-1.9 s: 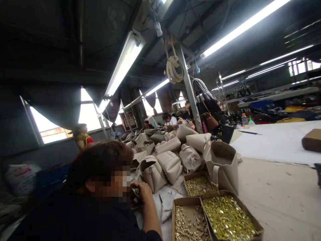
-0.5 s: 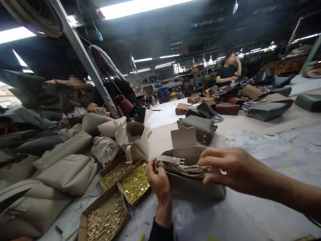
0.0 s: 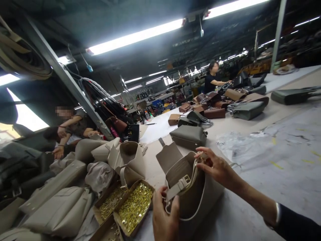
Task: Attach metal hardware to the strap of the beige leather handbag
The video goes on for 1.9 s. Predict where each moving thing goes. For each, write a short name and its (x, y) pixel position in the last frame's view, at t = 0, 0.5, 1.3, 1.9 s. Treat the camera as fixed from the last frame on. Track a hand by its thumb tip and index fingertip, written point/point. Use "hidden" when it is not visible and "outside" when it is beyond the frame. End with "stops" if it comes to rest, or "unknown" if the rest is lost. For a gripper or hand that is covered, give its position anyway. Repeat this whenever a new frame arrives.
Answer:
beige leather handbag with strap: (190, 189) (213, 201) (216, 193) (216, 200)
right hand: (198, 164)/(197, 151) (207, 163)/(203, 159) (215, 171)/(209, 162) (215, 177)/(209, 176)

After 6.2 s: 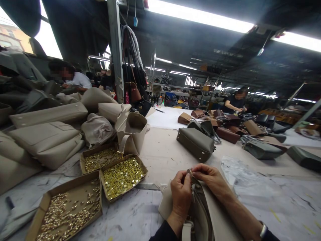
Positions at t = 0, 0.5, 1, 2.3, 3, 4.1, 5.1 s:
beige leather handbag with strap: (201, 214) (201, 215) (202, 216) (203, 217) (212, 224) (201, 218) (199, 217)
left hand: (189, 174)/(193, 176) (190, 175)/(194, 176) (191, 175)/(194, 177) (190, 175)/(193, 174) (190, 174)/(191, 177) (207, 183)/(199, 184) (199, 185)/(194, 188)
right hand: (192, 173)/(193, 172) (193, 174)/(192, 172) (193, 173)/(193, 172) (194, 169)/(192, 170) (210, 181)/(198, 178) (198, 169)/(191, 165) (194, 172)/(193, 176)

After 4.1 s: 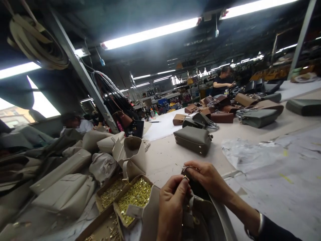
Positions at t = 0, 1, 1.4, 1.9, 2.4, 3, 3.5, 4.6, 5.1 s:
left hand: (189, 182)/(188, 184) (193, 184)/(192, 187) (192, 188)/(188, 181) (187, 193)/(190, 190) (185, 192)/(189, 191) (181, 187)/(186, 186) (179, 188)/(185, 188) (177, 188)/(183, 191) (177, 189)/(182, 191)
right hand: (188, 169)/(183, 168) (188, 173)/(189, 176) (186, 175)/(186, 178) (186, 173)/(186, 177) (186, 175)/(184, 177) (185, 176)/(182, 178) (184, 177)/(182, 180) (185, 178)/(184, 181) (184, 180)/(184, 182)

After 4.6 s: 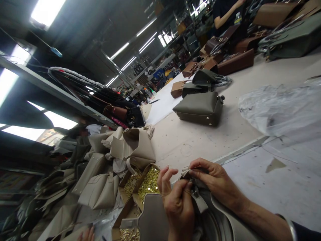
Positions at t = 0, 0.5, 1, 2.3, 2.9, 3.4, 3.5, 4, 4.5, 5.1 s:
beige leather handbag with strap: (207, 220) (205, 219) (206, 220) (204, 219) (211, 224) (195, 232) (196, 229) (202, 232) (201, 229) (200, 225)
left hand: (183, 184)/(190, 186) (182, 184)/(189, 186) (183, 184)/(189, 190) (190, 179)/(190, 173) (195, 170)/(199, 172) (176, 169)/(180, 172) (176, 168)/(180, 173) (179, 174)/(180, 180) (176, 172)/(179, 173) (180, 173)/(183, 176)
right hand: (189, 173)/(190, 174) (189, 174)/(190, 175) (190, 176)/(189, 178) (191, 172)/(189, 175) (194, 165)/(193, 167) (186, 197)/(176, 185) (185, 188)/(180, 189) (195, 183)/(196, 189) (192, 176)/(188, 164) (188, 174)/(183, 161)

